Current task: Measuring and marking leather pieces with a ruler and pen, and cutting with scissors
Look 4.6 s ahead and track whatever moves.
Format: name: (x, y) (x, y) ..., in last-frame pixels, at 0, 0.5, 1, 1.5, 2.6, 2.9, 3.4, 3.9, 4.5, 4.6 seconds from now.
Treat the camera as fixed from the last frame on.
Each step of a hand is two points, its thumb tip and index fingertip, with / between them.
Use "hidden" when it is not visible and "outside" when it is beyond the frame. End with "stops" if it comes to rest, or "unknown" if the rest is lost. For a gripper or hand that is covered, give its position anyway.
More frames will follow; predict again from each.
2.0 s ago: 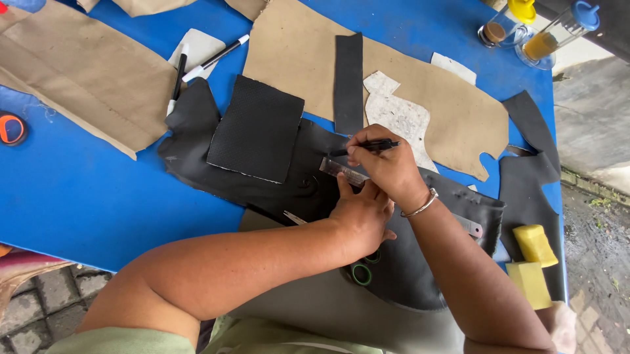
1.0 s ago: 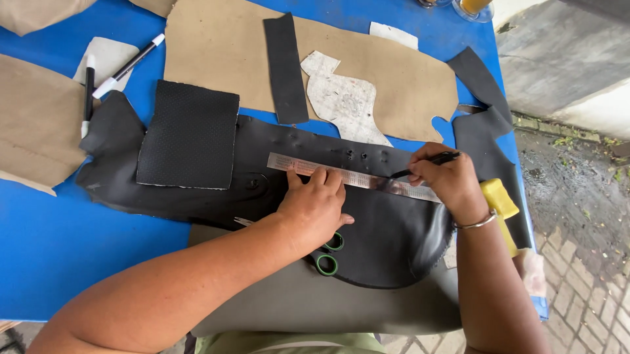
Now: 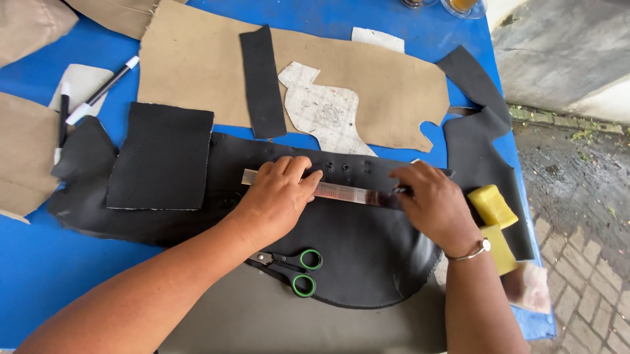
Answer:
steel ruler: (337, 192) (336, 185) (333, 168) (331, 167) (316, 167) (314, 169) (328, 170) stops
black pen: (406, 189) (399, 193) (392, 186) (395, 180) (276, 127) (268, 129) (321, 135) (356, 147) (408, 156) (400, 159)
left hand: (312, 183)/(307, 180) (314, 182)/(305, 183) (307, 171)/(304, 168) (323, 203)/(321, 173) (324, 211)/(316, 173) (322, 212)/(315, 173) (324, 212)/(316, 173) stops
right hand: (400, 192)/(394, 176) (391, 200)/(394, 188) (395, 182)/(388, 181) (394, 187)/(389, 172) (264, 134)/(262, 129) (259, 137)/(254, 131) (311, 139)/(309, 135) (345, 148)/(344, 145) (395, 157)/(394, 158) (386, 159)/(385, 156)

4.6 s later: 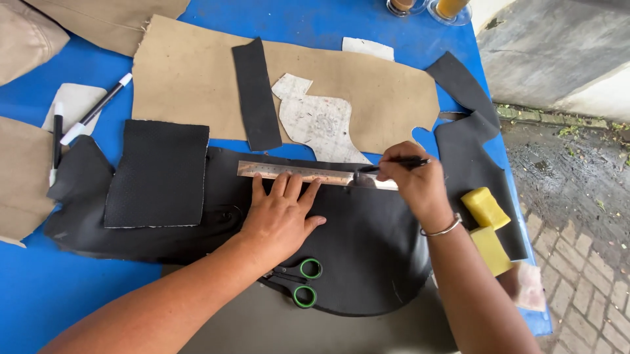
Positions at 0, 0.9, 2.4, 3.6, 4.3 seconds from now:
black pen: (396, 165) (409, 169) (426, 167) (295, 146) (286, 150)
right hand: (382, 165)/(381, 162) (397, 168)/(397, 171) (420, 167)/(418, 170) (287, 154)/(285, 144) (280, 155)/(275, 149)

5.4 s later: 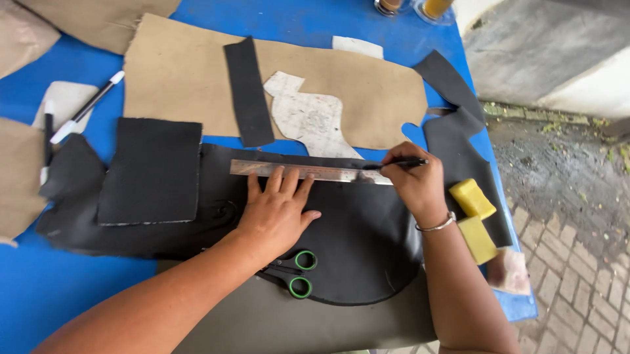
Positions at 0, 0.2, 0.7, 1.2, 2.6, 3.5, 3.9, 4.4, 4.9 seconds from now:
steel ruler: (320, 173) (320, 173) (321, 173) (318, 172) (316, 172) (307, 176) (313, 176) stops
black pen: (396, 164) (405, 161) (422, 161) (371, 169) (370, 178) (250, 140) (286, 140) (357, 154) (401, 166)
left hand: (317, 216)/(309, 178) (316, 215)/(311, 179) (315, 215)/(310, 179) (293, 183)/(294, 162) (316, 208)/(306, 177) (319, 219)/(301, 186) (318, 220)/(301, 184) (314, 218)/(301, 185) (310, 216)/(302, 185)
right hand: (386, 169)/(384, 162) (394, 166)/(391, 162) (418, 161)/(415, 161) (381, 178)/(371, 163) (371, 193)/(369, 174) (241, 144)/(237, 145) (278, 143)/(275, 141) (349, 155)/(346, 155) (391, 166)/(389, 169)

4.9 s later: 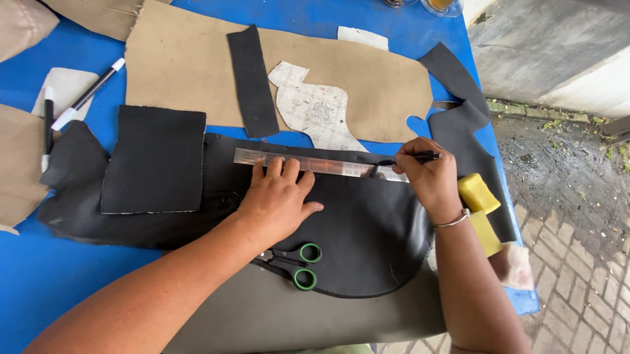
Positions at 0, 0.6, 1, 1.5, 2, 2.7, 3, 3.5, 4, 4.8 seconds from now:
steel ruler: (324, 166) (327, 165) (327, 165) (330, 163) (326, 167) (327, 172) (324, 171) (321, 175) (309, 172) (324, 174)
black pen: (409, 158) (436, 159) (395, 173) (394, 175) (391, 183) (390, 188) (392, 183) (304, 132) (265, 141) (384, 158)
left hand: (317, 208)/(308, 176) (316, 207)/(309, 175) (300, 172)/(301, 147) (289, 156)/(287, 154) (291, 164)/(287, 176) (319, 204)/(314, 175) (322, 208)/(314, 173) (325, 214)/(312, 174) (323, 211)/(312, 180) (321, 213)/(310, 184)
right hand: (399, 158)/(397, 161) (422, 157)/(423, 161) (393, 180)/(387, 158) (393, 173)/(388, 168) (397, 184)/(387, 179) (389, 194)/(388, 185) (382, 188)/(381, 182) (289, 125)/(292, 125) (254, 135)/(254, 137) (373, 150)/(370, 153)

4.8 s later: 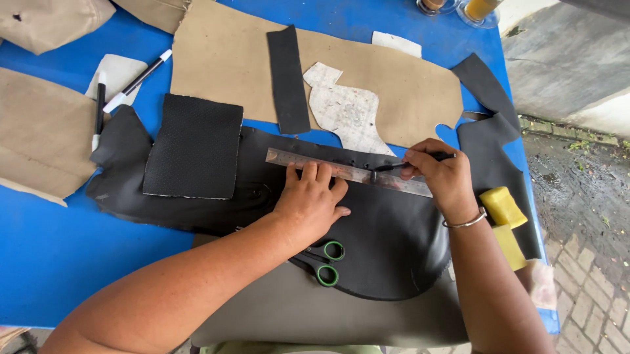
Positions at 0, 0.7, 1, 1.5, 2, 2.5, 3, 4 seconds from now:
steel ruler: (352, 173) (357, 173) (353, 172) (355, 173) (355, 171) (372, 176) (373, 180) (392, 183)
black pen: (415, 162) (431, 172) (440, 170) (445, 169) (458, 169) (463, 167) (410, 185) (469, 167)
left hand: (346, 212)/(338, 182) (346, 211)/(346, 175) (347, 211)/(345, 176) (349, 214)/(345, 176) (350, 214)/(347, 175) (370, 223)/(367, 182) (355, 200)/(363, 175) (418, 239)/(406, 196)
right hand: (404, 153)/(402, 156) (421, 162)/(421, 168) (429, 159)/(428, 169) (436, 158)/(436, 166) (446, 162)/(450, 168) (452, 156)/(455, 165) (411, 195)/(411, 181) (454, 152)/(447, 146)

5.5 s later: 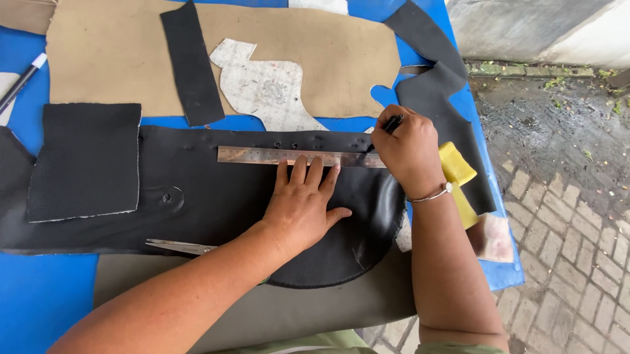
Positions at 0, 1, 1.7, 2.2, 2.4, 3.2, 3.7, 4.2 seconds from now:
steel ruler: (320, 158) (308, 151) (289, 151) (288, 150) (303, 151) (307, 152) stops
black pen: (386, 133) (351, 135) (247, 128) (265, 120) (279, 120) (317, 124) (360, 130) (388, 131)
left hand: (348, 215)/(336, 169) (343, 202)/(328, 160) (338, 202)/(322, 167) (338, 205)/(321, 166) (340, 205)/(315, 158) stops
right hand: (384, 133)/(383, 132) (338, 134)/(341, 127) (235, 135)/(228, 125) (256, 127)/(251, 120) (273, 126)/(267, 120) (311, 131)/(303, 124) (351, 136)/(346, 131) (385, 133)/(379, 132)

